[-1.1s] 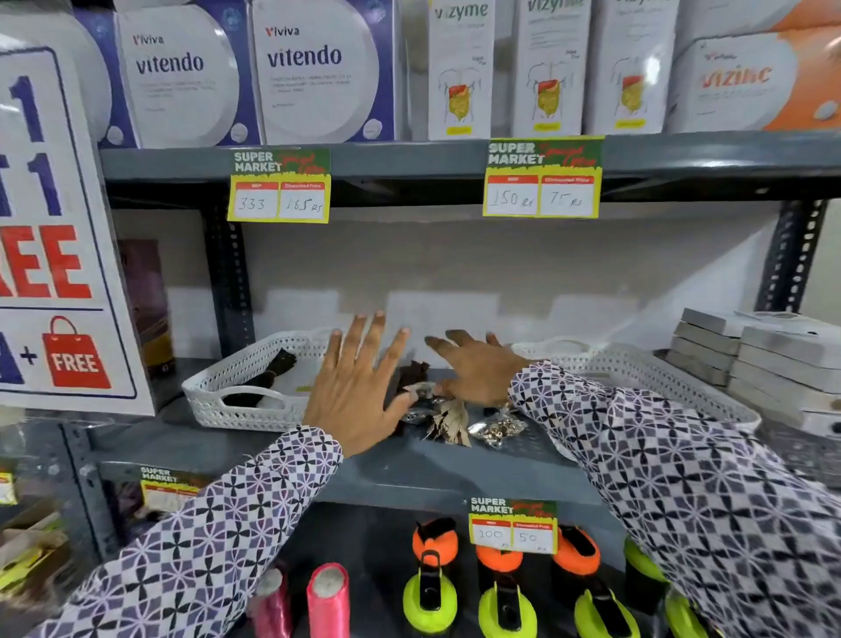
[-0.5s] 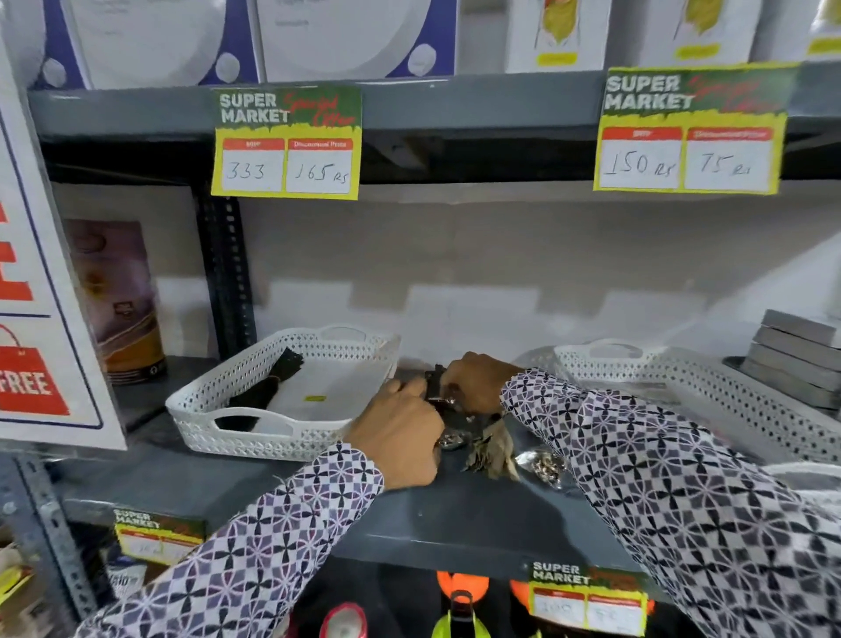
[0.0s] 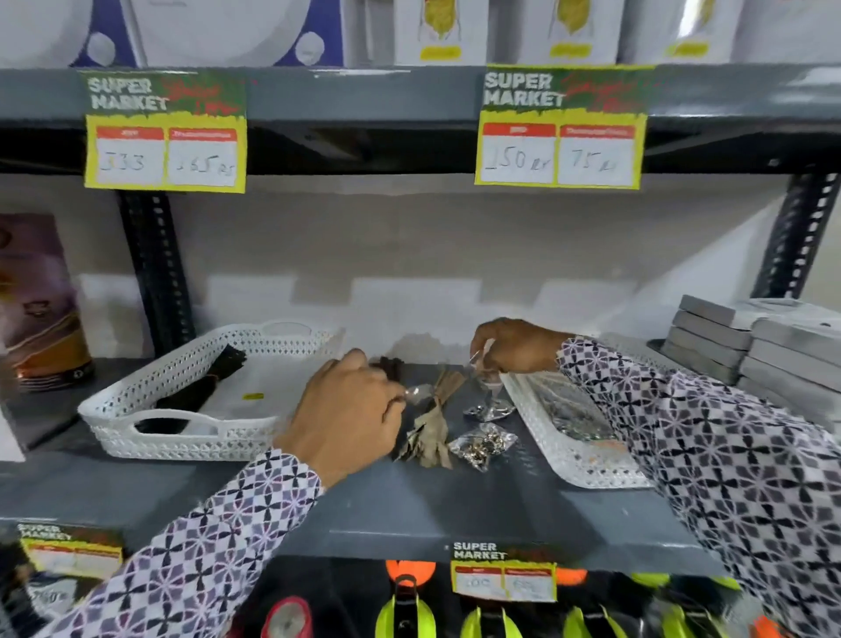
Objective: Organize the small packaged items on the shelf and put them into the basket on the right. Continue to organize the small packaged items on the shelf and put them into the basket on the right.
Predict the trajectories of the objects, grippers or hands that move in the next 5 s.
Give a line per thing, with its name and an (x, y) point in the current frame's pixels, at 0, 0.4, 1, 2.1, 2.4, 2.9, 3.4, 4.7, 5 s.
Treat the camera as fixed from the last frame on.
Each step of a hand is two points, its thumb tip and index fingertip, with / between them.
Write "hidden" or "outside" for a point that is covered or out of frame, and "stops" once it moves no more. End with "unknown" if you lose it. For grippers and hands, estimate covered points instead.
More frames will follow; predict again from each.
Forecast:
beige tassel bundle: (431, 424) (431, 424) (431, 424) (392, 382) (393, 420) stops
small clear packet of metal trinkets: (481, 445) (481, 445) (481, 445) (481, 445) (482, 433) (460, 428) (636, 422) hidden hidden
small clear packet of metal trinkets: (415, 393) (461, 453) (471, 449) (453, 459) (469, 455) (422, 417) (613, 416) hidden hidden
small clear jewelry packet: (488, 399) (469, 391) (476, 393) (476, 393) (476, 393) (476, 393) (476, 393) (461, 393) (443, 390)
left hand: (401, 405)/(401, 409) (435, 472)/(441, 461) (450, 474)/(457, 465) (386, 396)/(393, 367) (484, 467)/(445, 465) (412, 415)/(411, 422) (599, 413)/(605, 416) (459, 401)/(454, 396) (412, 394)/(430, 400)
right hand: (485, 365)/(473, 363) (470, 368)/(467, 364) (502, 348)/(482, 351) (444, 366)/(435, 363) (513, 423)/(479, 425) (494, 422)/(472, 428) (669, 410)/(650, 412) (589, 362)/(559, 373) (571, 359)/(545, 370)

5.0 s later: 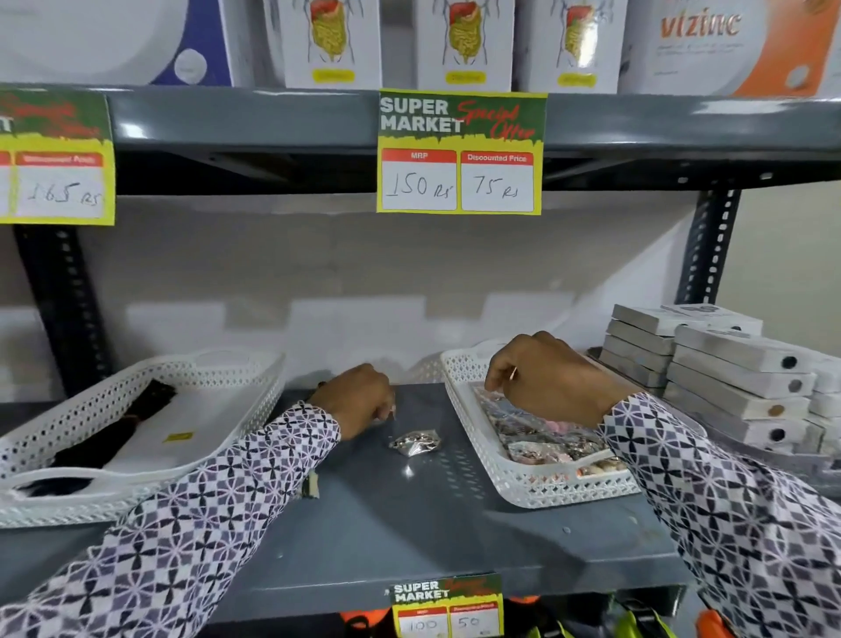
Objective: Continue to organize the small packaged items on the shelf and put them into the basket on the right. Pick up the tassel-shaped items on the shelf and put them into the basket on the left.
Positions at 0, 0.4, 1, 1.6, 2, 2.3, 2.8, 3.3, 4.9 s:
beige tassel bundle: (311, 481) (311, 481) (311, 481) (311, 481) (311, 481) (311, 481) (301, 455) (372, 437) (205, 419)
dark brown tassel bundle: (332, 419) (332, 419) (332, 419) (332, 419) (332, 419) (332, 419) (332, 419) (278, 452) (139, 427)
small clear jewelry packet: (390, 414) (377, 438) (349, 399) (538, 417) (539, 443) hidden hidden hidden hidden
small shiny jewelry packet: (415, 442) (415, 442) (414, 440) (576, 423) (587, 435) hidden hidden hidden hidden
left hand: (357, 421)/(376, 426) (382, 428)/(381, 409) (332, 415)/(349, 409) (524, 417)/(533, 417) (513, 421)/(528, 429) (404, 349)/(433, 334) (250, 388)/(256, 359) (300, 421)/(300, 419) (153, 375)/(153, 366)
right hand: (511, 377)/(485, 389) (446, 409)/(416, 406) (422, 436)/(401, 430) (598, 411)/(584, 410) (621, 412)/(581, 422) (528, 355)/(500, 356) (314, 420)/(334, 425) (373, 412)/(373, 410) (240, 358)/(251, 343)

